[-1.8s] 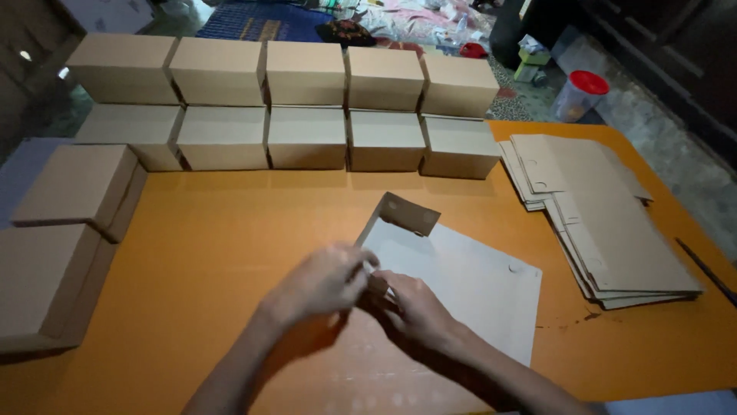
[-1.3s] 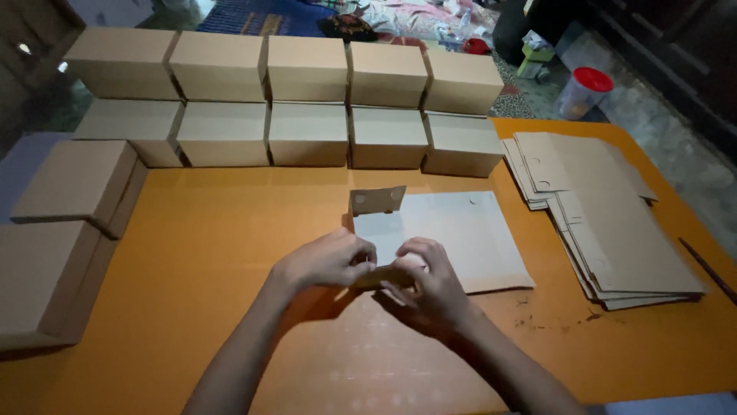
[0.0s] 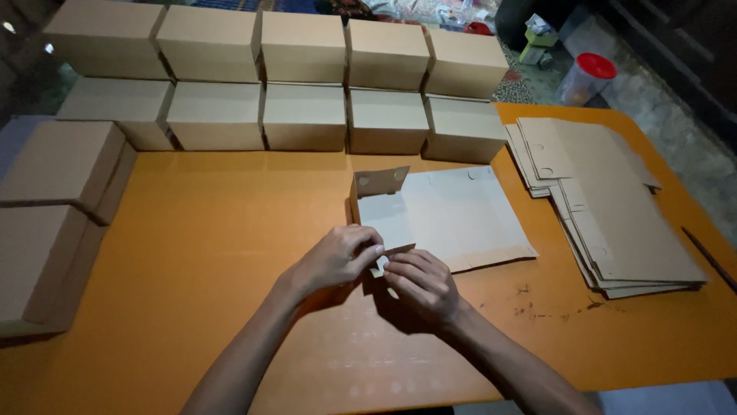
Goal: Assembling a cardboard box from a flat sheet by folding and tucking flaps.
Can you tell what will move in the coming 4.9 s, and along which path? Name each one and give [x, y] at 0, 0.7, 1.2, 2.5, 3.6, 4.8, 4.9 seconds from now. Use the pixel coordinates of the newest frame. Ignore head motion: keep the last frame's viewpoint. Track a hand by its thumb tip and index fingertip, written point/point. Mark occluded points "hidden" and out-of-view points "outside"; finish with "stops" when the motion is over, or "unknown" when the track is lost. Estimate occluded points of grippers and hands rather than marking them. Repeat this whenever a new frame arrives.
cardboard box blank with hinged lid: [438, 221] [436, 220] [438, 219] [372, 275] [377, 271] [383, 255] [385, 254]
left hand: [383, 249]/[381, 250] [386, 253]/[387, 250] [385, 270]/[377, 263] [324, 263]/[325, 263] [346, 271]/[343, 260] [358, 258]/[349, 223] [356, 251]/[351, 221]
right hand: [378, 276]/[380, 279] [379, 272]/[390, 263] [384, 255]/[391, 255] [436, 231]/[438, 240] [405, 279]/[408, 278] [425, 251]/[419, 228] [423, 246]/[418, 225]

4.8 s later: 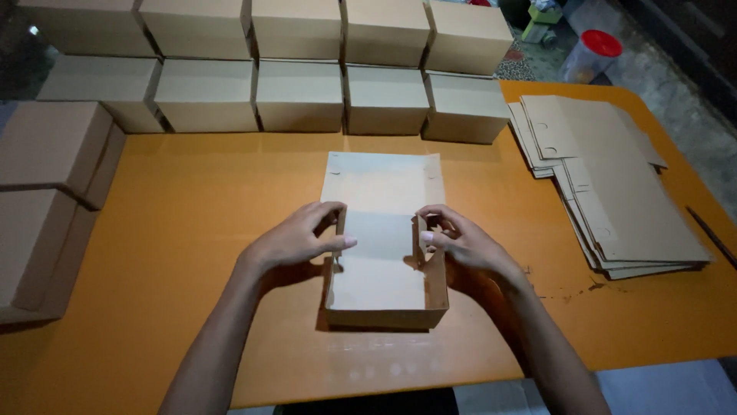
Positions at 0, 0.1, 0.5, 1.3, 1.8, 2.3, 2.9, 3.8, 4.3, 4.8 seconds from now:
cardboard box blank with hinged lid: [382, 240] [384, 239] [390, 194] [389, 198] [389, 201] [386, 222] [378, 221] [376, 198] stops
left hand: [356, 243]/[347, 207] [354, 236]/[349, 205] [353, 210]/[350, 179] [352, 215]/[347, 202] [347, 249]/[343, 208] [350, 233]/[352, 194] [329, 218]/[350, 193] [401, 237]/[408, 213] [394, 239]/[404, 222] [396, 236]/[401, 233]
right hand: [425, 235]/[419, 212] [423, 230]/[418, 209] [427, 216]/[432, 191] [424, 210]/[425, 197] [430, 222]/[425, 211] [435, 231]/[426, 199] [425, 231]/[418, 196] [385, 261]/[387, 242] [419, 250]/[411, 224] [405, 260]/[403, 250]

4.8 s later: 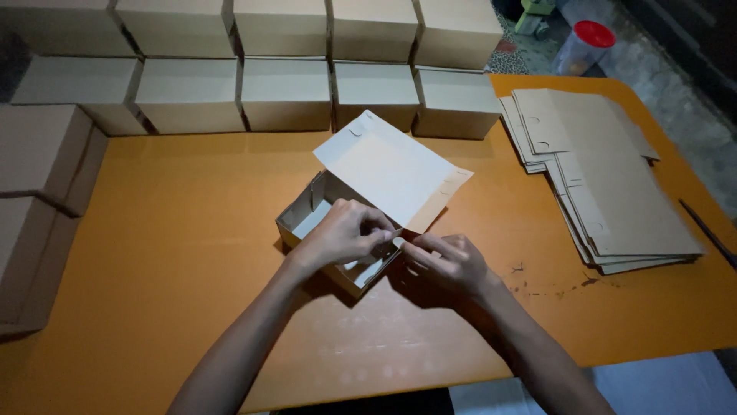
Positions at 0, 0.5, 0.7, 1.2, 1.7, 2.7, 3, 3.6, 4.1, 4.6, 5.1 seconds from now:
cardboard box blank with hinged lid: [368, 196] [368, 195] [369, 196] [367, 195] [365, 196] [366, 197] [365, 197] [369, 199] [369, 201] [338, 205] [326, 203]
left hand: [386, 238]/[392, 235] [389, 232]/[391, 234] [389, 232]/[392, 233] [388, 235]/[392, 233] [387, 236]/[389, 236] [389, 246]/[391, 248] [388, 250]/[391, 249] [395, 245]/[391, 249] [396, 265]/[379, 263] [395, 242]/[376, 238] [384, 208]/[374, 233]
right hand: [396, 262]/[392, 253] [391, 266]/[398, 257] [391, 266]/[398, 255] [399, 253]/[397, 251] [391, 259]/[397, 252] [395, 251]/[395, 254] [394, 253]/[396, 254] [390, 258]/[393, 255] [389, 254]/[395, 249] [376, 279]/[387, 234] [370, 271]/[373, 248]

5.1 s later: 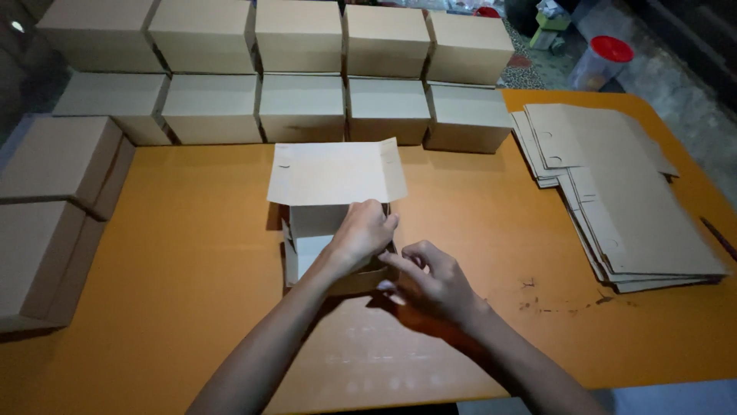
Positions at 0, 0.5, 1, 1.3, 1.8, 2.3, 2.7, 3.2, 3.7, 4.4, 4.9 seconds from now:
cardboard box blank with hinged lid: [336, 211] [349, 214] [373, 219] [375, 217] [375, 215] [375, 212] [376, 209] stops
left hand: [394, 217]/[383, 242] [345, 230]/[344, 230] [398, 275]/[389, 272] [409, 271]/[393, 264] [410, 263]/[397, 265] [415, 259]/[403, 260] [413, 254]/[410, 256] [418, 256]/[415, 255] [414, 252]/[404, 254] [414, 235]/[404, 240] [409, 260]/[409, 241]
right hand: [378, 279]/[381, 256] [447, 229]/[444, 220] [455, 202]/[450, 184] [459, 219]/[462, 211] [414, 267]/[415, 273] [409, 276]/[416, 282] [405, 273]/[414, 281] [406, 270]/[413, 274] [403, 267]/[411, 267] [406, 258]/[413, 259] [407, 266]/[413, 262]

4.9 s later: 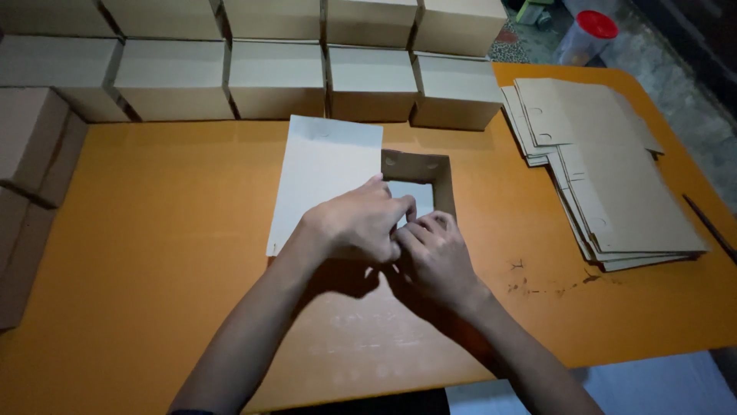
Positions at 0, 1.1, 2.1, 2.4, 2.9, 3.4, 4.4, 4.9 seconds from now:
cardboard box blank with hinged lid: [362, 189] [382, 209] [391, 220] [380, 186] [373, 157] [380, 178] [381, 173] [382, 160]
left hand: [395, 245]/[395, 225] [369, 252]/[390, 249] [335, 157]/[322, 127] [331, 100]/[318, 84] [321, 91]/[325, 41] [353, 88]/[346, 83] [341, 69]/[356, 80] [326, 122]/[366, 75]
right hand: [393, 251]/[399, 246] [479, 173]/[476, 174] [442, 188]/[458, 146] [452, 123]/[450, 115] [450, 92]/[427, 95] [423, 98]/[429, 106] [437, 77]/[435, 80] [444, 112]/[444, 76]

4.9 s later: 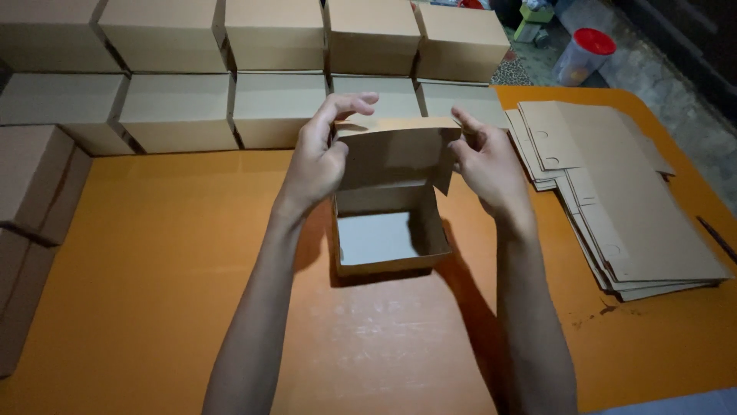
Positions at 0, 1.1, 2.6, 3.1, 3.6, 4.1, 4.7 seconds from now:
cardboard box blank with hinged lid: [389, 194] [326, 192] [330, 181] [331, 180] [329, 175] [327, 180] [324, 186]
left hand: [332, 157]/[373, 112] [404, 122]/[400, 131] [398, 138]/[394, 140] [404, 139]/[394, 136] [400, 145]/[395, 133] [394, 149]/[396, 138] [399, 147]/[389, 142]
right hand: [451, 144]/[451, 107] [394, 160]/[392, 121] [411, 136]/[410, 135] [407, 130]/[405, 135] [384, 215]/[379, 207] [397, 151]/[399, 141] [376, 228]/[377, 212]

